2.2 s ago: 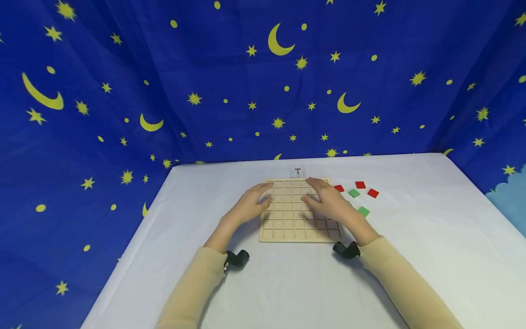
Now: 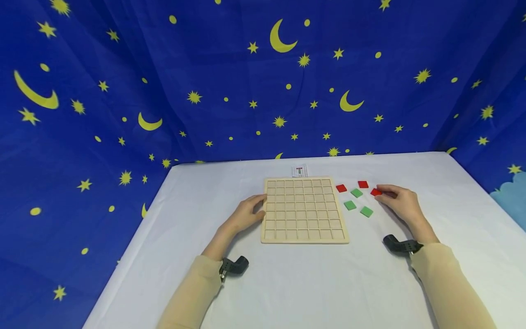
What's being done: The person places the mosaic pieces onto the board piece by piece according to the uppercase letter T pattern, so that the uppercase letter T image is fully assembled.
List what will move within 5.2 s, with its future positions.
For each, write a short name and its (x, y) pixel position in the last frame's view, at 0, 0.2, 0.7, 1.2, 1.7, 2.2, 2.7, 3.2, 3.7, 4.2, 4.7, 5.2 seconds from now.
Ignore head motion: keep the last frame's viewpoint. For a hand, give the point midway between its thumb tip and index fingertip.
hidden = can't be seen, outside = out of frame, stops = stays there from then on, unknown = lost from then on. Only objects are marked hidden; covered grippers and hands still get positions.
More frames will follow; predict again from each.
red square mosaic tile: (376, 192) (376, 192) (376, 182) (356, 172) (324, 170) (302, 173) (290, 178) (289, 185) (288, 190) stops
right hand: (377, 191) (377, 191) (376, 180) (356, 170) (323, 169) (302, 172) (288, 178) (287, 185) (286, 188) (286, 189) (288, 178) (312, 166)

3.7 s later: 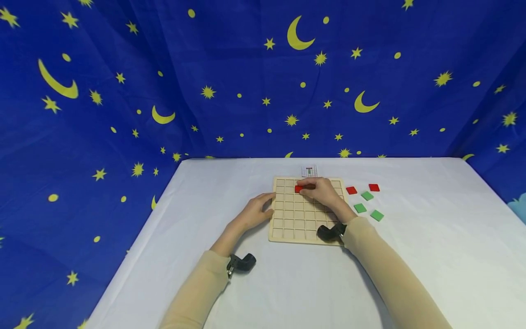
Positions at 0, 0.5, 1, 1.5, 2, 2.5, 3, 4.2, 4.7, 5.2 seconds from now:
red square mosaic tile: (374, 187) (374, 187) (374, 187) (374, 187) (374, 187) (374, 187) (374, 187) (374, 185) (369, 171) (341, 168)
right hand: (296, 187) (296, 188) (298, 178) (323, 166) (358, 163) (377, 173) (375, 183) (375, 182) (370, 168) (342, 167)

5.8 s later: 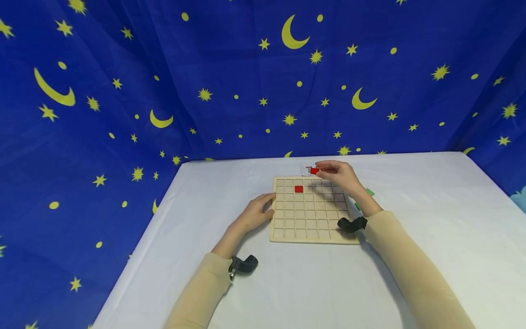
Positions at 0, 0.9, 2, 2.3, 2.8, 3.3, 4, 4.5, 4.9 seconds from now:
red square mosaic tile: (315, 171) (306, 183) (308, 189) stops
right hand: (315, 169) (306, 181) (306, 187) (305, 183) (318, 170) (350, 172) (353, 183) stops

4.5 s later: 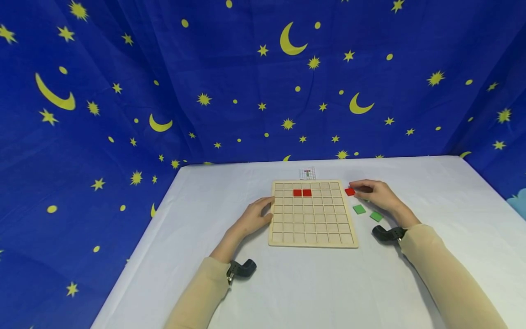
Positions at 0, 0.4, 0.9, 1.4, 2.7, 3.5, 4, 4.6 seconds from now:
red square mosaic tile: (350, 192) (350, 191) (351, 178) (340, 176) (318, 183) (316, 193) stops
right hand: (351, 189) (351, 188) (352, 177) (342, 174) (318, 182) (317, 190) stops

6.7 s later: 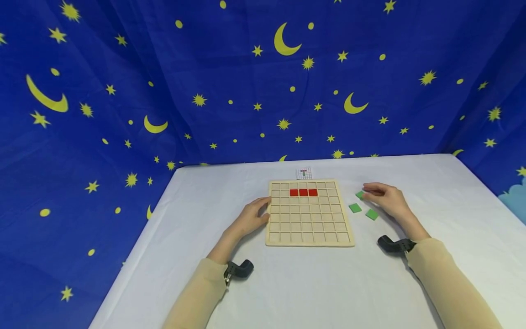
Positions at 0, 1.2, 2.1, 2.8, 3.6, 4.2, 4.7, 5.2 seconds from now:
green square mosaic tile: (361, 195) (365, 185) (333, 179) (311, 184) (305, 193) (305, 198) stops
right hand: (362, 190) (365, 183) (332, 178) (309, 182) (304, 191) (303, 196) stops

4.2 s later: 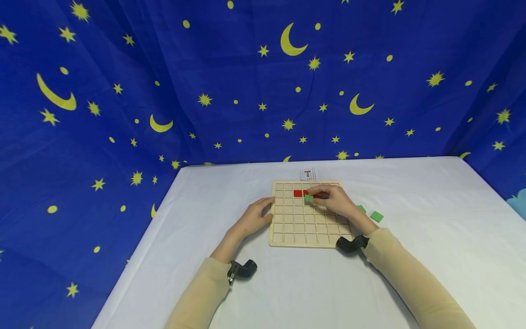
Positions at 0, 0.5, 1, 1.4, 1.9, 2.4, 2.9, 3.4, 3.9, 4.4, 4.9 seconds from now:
green square mosaic tile: (376, 217) (376, 217) (376, 217) (376, 217) (376, 217) (376, 217) (376, 217) (377, 216) (378, 215) (379, 210) (374, 195)
right hand: (307, 197) (306, 199) (306, 200) (306, 194) (327, 182) (358, 188) (379, 202) (377, 214) (379, 215) (381, 209) (374, 195)

